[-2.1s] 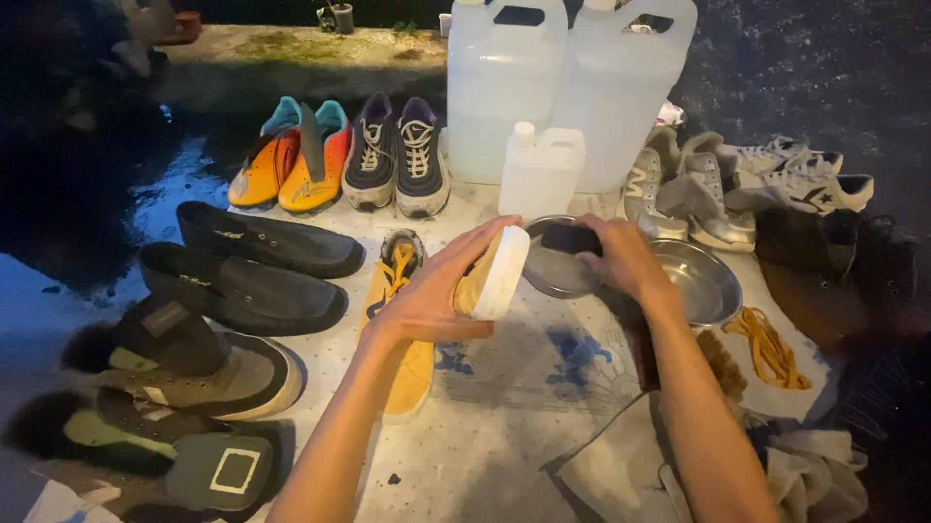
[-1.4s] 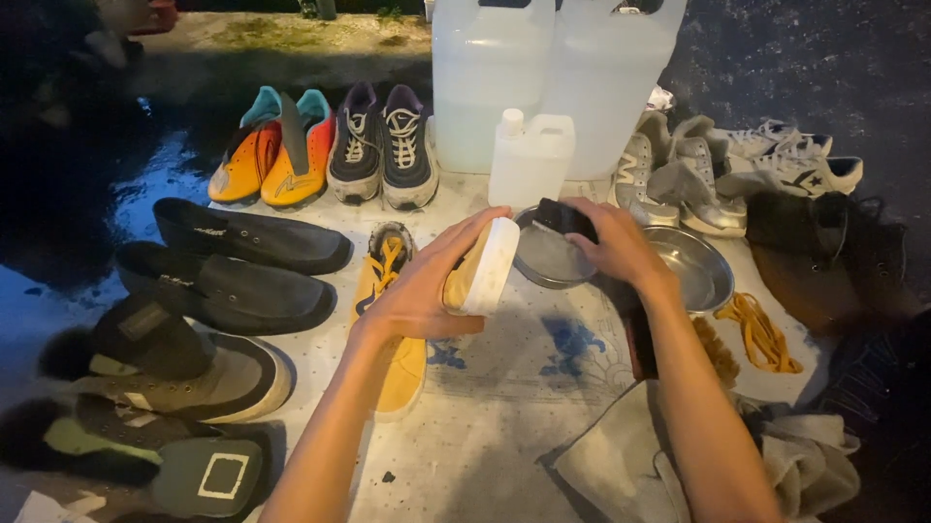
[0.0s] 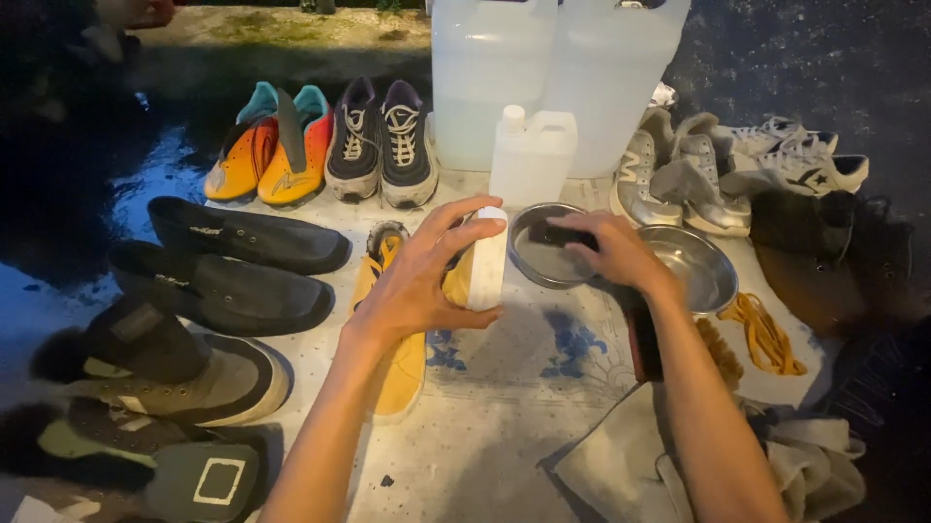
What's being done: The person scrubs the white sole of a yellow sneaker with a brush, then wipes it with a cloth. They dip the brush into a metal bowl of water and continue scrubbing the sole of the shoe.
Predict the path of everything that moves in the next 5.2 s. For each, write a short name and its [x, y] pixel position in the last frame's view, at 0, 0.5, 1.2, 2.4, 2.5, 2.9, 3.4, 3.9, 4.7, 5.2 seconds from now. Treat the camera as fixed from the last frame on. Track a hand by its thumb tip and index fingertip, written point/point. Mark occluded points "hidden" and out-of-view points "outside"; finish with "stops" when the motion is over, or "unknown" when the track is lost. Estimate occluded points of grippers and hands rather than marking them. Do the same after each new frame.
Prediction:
yellow sneaker with white sole: [477, 264] [477, 263] [480, 265] [479, 261] [478, 260] [478, 259] [477, 260] [479, 258] [463, 244] [464, 234]
black scrubbing brush: [563, 232] [570, 212] [603, 176] [577, 201] [568, 227] [571, 208] [566, 224] [568, 231] [581, 216] [565, 230]
left hand: [503, 310]/[504, 226] [505, 309]/[508, 224] [506, 311]/[510, 223] [505, 307]/[510, 218] [505, 308]/[508, 217] [506, 308]/[509, 216] [505, 308]/[508, 217] [507, 308]/[508, 216] [488, 278]/[456, 193] [485, 274]/[447, 191]
right hand: [565, 249]/[551, 224] [569, 228]/[559, 204] [603, 199]/[601, 163] [579, 222]/[571, 180] [580, 246]/[561, 214] [575, 226]/[559, 196] [576, 242]/[566, 213] [579, 248]/[564, 216] [582, 230]/[570, 198] [573, 247]/[556, 232]

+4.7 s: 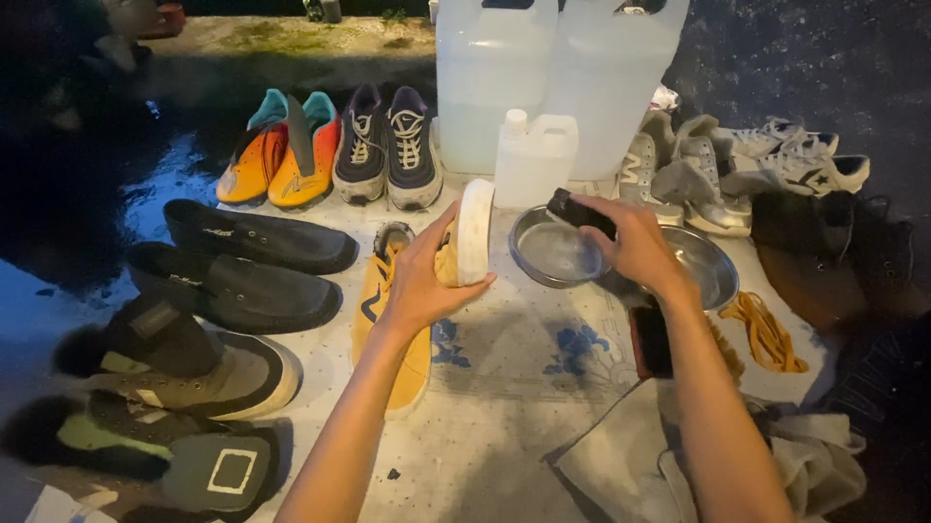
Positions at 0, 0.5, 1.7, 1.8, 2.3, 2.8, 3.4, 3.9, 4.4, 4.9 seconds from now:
yellow sneaker with white sole: [465, 243] [466, 233] [494, 372] [477, 409] [451, 430] [447, 423] [445, 422] [444, 424] [461, 414] [466, 408]
black scrubbing brush: [580, 215] [566, 230] [590, 216] [590, 222] [570, 230] [581, 221] [579, 209] [602, 211] [675, 252] [680, 256]
left hand: [490, 276]/[459, 193] [487, 272]/[450, 192] [538, 363]/[486, 373] [529, 412]/[463, 392] [504, 415]/[471, 371] [467, 435]/[481, 368] [467, 442]/[485, 371] [466, 447]/[485, 372] [473, 449]/[478, 377] [468, 462]/[476, 381]
right hand: [582, 229]/[570, 198] [574, 246]/[556, 232] [599, 231]/[587, 195] [596, 238]/[582, 203] [576, 247]/[561, 208] [580, 232]/[574, 197] [577, 221]/[574, 182] [605, 231]/[609, 178] [676, 270]/[673, 235] [686, 277]/[676, 242]

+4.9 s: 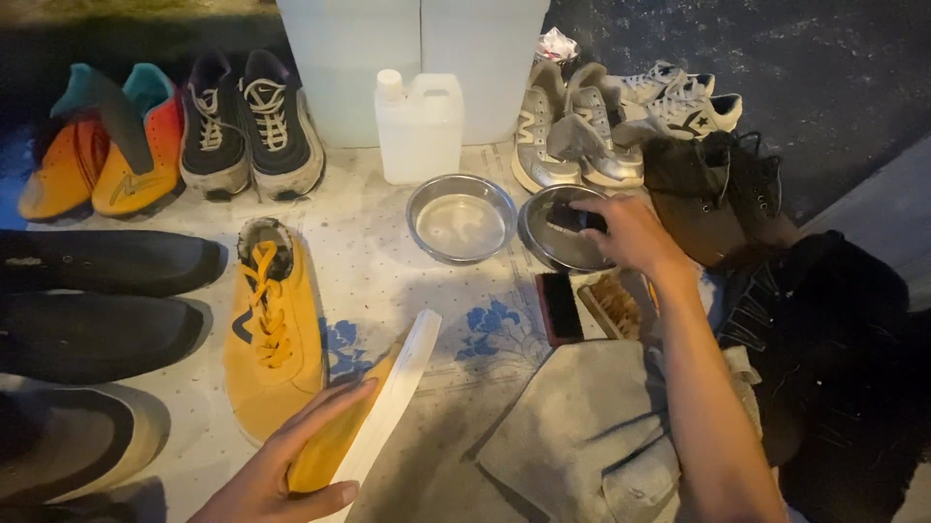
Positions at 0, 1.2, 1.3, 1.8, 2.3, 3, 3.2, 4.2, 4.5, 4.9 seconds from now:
yellow sneaker with white sole: [364, 426] [361, 438] [357, 440] [348, 459] [346, 468] [351, 452] [344, 462] [345, 469] [339, 466] [337, 469]
black scrubbing brush: [576, 218] [597, 189] [601, 169] [587, 214] [597, 200] [585, 215] [578, 216] [592, 191] [587, 211] [608, 192]
right hand: [583, 239]/[571, 203] [596, 212]/[590, 157] [599, 188]/[589, 143] [594, 234]/[575, 198] [617, 215]/[577, 192] [588, 229]/[568, 207] [591, 233]/[559, 199] [601, 217]/[583, 170] [609, 233]/[577, 195] [615, 224]/[593, 183]

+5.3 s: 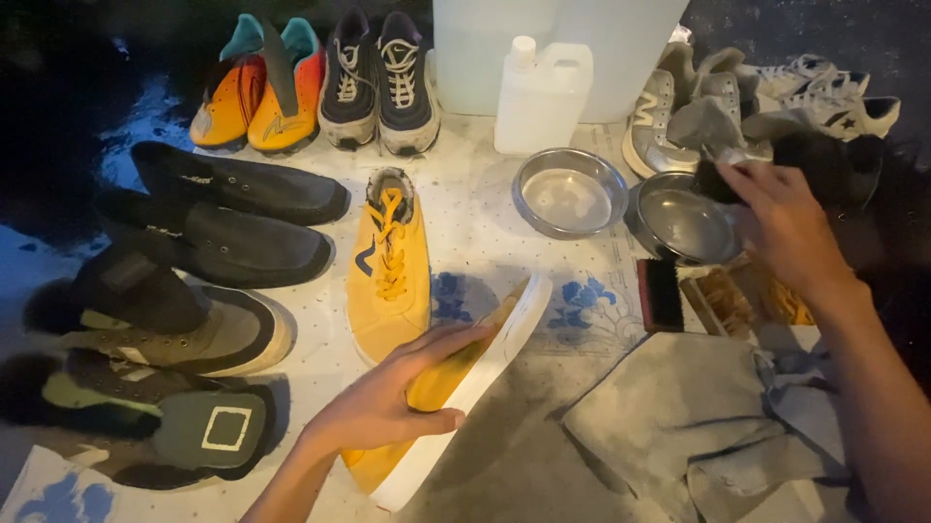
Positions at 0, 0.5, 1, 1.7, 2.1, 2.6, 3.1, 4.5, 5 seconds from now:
black scrubbing brush: [723, 182] [718, 198] [733, 186] [729, 185] [714, 182] [705, 175] [726, 187] [721, 167] [729, 174]
right hand: [744, 220]/[722, 165] [749, 230]/[718, 179] [747, 214]/[731, 167] [744, 212]/[728, 163] [720, 211]/[716, 158] [710, 198]/[723, 141] [731, 211]/[736, 162] [726, 198]/[735, 141] [731, 208]/[736, 141]

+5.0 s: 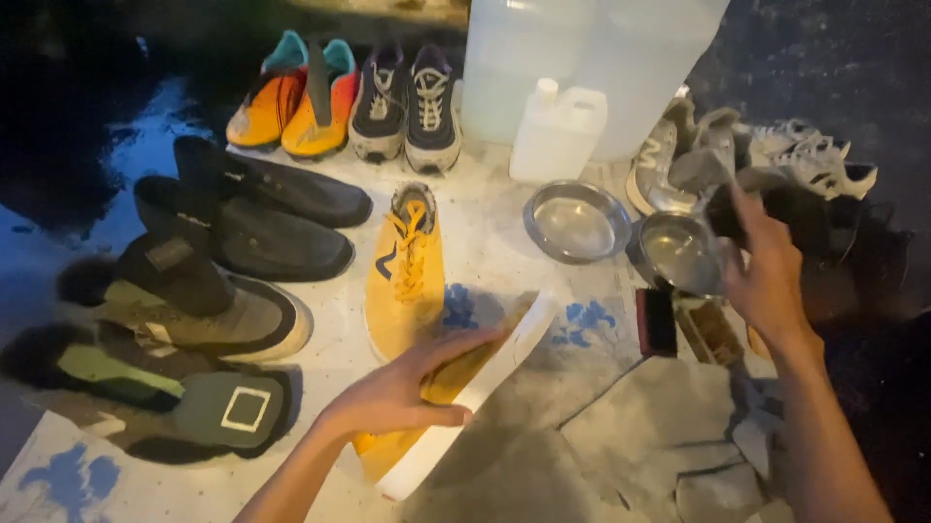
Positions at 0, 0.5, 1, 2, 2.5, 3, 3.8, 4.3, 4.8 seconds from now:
yellow sneaker with white sole: [458, 391] [439, 398] [437, 404] [445, 410] [448, 405] [444, 402] [448, 403] [451, 395] [449, 405]
black scrubbing brush: [726, 215] [547, 314] [550, 330] [547, 343] [569, 319] [547, 354] [557, 341] [575, 325] [557, 340]
left hand: [475, 416]/[501, 331] [472, 412]/[498, 330] [476, 425]/[498, 333] [487, 391]/[508, 334] [494, 408]/[502, 331] [490, 414]/[500, 329] [488, 416]/[502, 330] [485, 409]/[497, 328] [492, 418]/[503, 332]
right hand: [726, 245]/[734, 186] [619, 334]/[532, 303] [527, 374]/[529, 324] [524, 387]/[527, 338] [544, 349]/[556, 299] [526, 394]/[530, 340] [526, 376]/[539, 329] [541, 357]/[558, 316] [527, 381]/[535, 330]

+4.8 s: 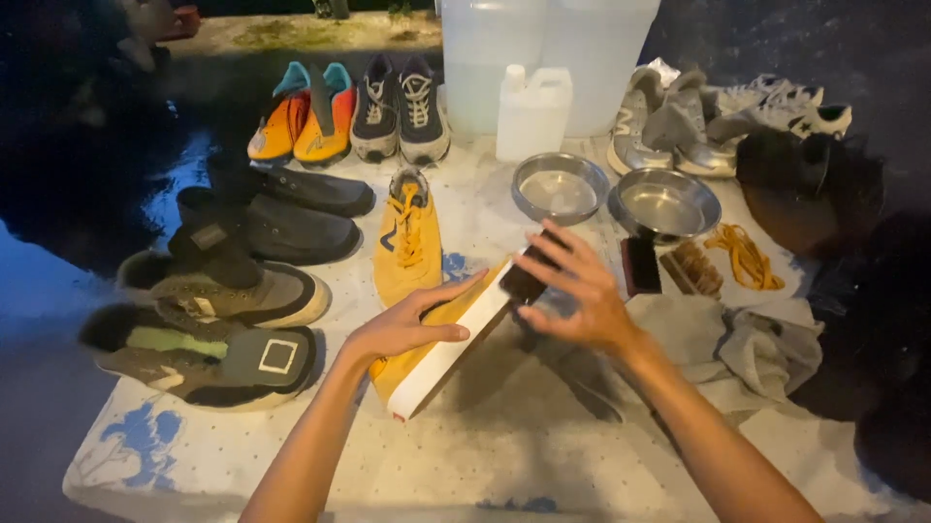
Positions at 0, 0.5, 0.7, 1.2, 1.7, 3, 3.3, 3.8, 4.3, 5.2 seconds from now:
black scrubbing brush: [534, 270] [544, 259] [556, 242] [555, 246] [535, 267] [555, 246] [551, 250] [558, 239] stops
right hand: [512, 310]/[513, 263] [528, 295]/[526, 250] [540, 269]/[540, 229] [542, 274]/[540, 236] [520, 310]/[517, 265] [533, 275]/[538, 228] [529, 280]/[535, 232] [532, 269]/[538, 224] [535, 268]/[537, 227] [540, 276]/[538, 232]

